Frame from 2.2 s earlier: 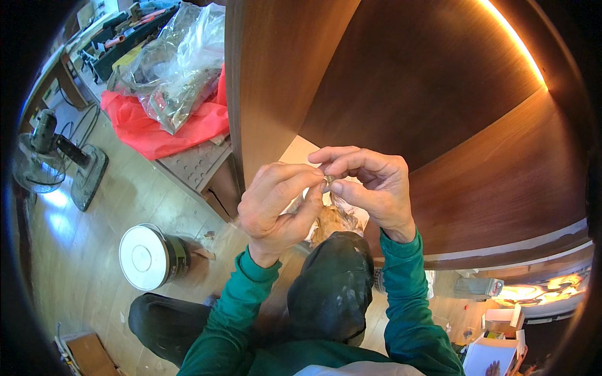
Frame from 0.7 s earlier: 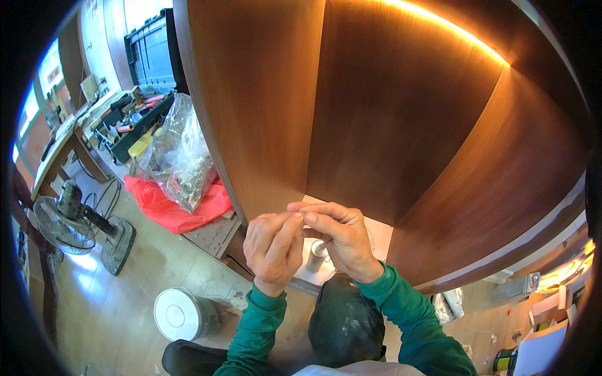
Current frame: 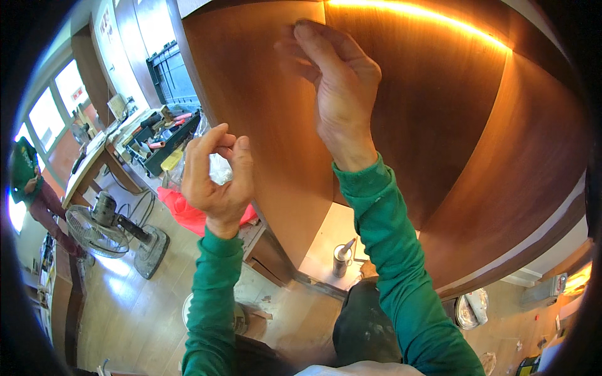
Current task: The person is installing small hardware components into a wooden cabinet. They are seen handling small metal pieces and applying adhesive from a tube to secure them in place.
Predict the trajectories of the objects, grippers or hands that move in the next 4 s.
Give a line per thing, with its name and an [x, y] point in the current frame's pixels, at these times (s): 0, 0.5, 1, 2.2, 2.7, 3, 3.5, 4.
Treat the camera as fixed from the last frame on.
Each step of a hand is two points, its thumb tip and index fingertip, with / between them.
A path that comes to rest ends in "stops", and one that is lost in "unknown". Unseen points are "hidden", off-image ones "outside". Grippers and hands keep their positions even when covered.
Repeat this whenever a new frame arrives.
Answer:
left hand: [234, 140]/[222, 126] [253, 148]/[232, 135] [252, 152]/[232, 139] [251, 159]/[232, 144] [253, 157]/[234, 141] stops
right hand: [311, 30]/[300, 26] [293, 2]/outside outside outside outside outside outside outside

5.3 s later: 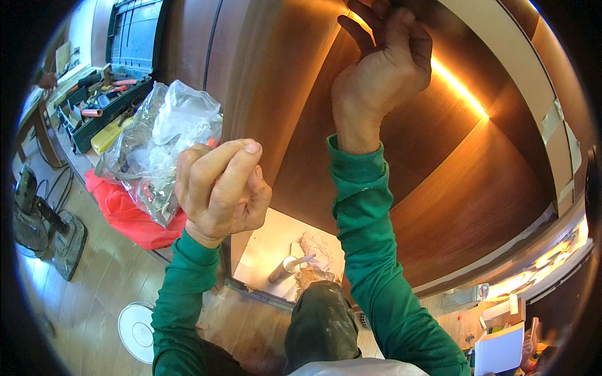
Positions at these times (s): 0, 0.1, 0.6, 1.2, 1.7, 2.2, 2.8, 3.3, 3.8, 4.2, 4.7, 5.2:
left hand: [246, 162]/[255, 146] [247, 162]/[256, 146] [247, 163]/[255, 146] [246, 162]/[253, 146] [259, 166]/[258, 141] [256, 125]/[212, 86] [257, 124]/[214, 92] [256, 126]/[213, 97] [245, 123]/[202, 95] [239, 120]/[197, 97] [235, 123]/[204, 102] [231, 122]/[199, 102]
right hand: [413, 10]/[396, 8] [414, 10]/[395, 5] [410, 8]/[391, 2] [407, 12]/[394, 7] [425, 78]/[407, 74] [408, 17]/[400, 19] [407, 12]/[398, 11] [400, 14]/[399, 18] [379, 7]/[371, 10] [350, 29]/[331, 31] outside outside

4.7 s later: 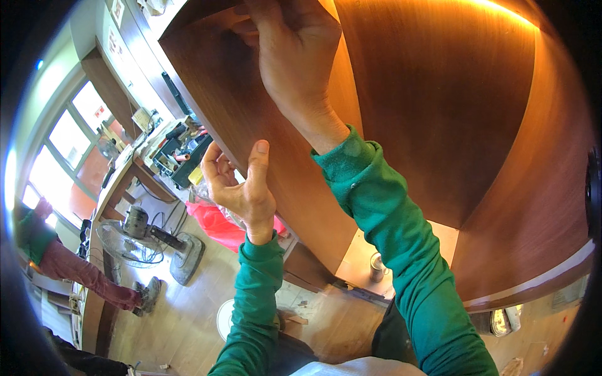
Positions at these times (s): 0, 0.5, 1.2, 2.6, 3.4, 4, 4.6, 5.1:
crumpled pale grey cloth rag: [410, 245] [410, 245] [410, 245] [410, 245] [410, 245] [409, 238] [415, 188] [222, 152]
right hand: outside outside outside outside [434, 106]/[422, 93] [413, 239]/[419, 230] [450, 159]/[442, 158] [348, 61]/[347, 43]

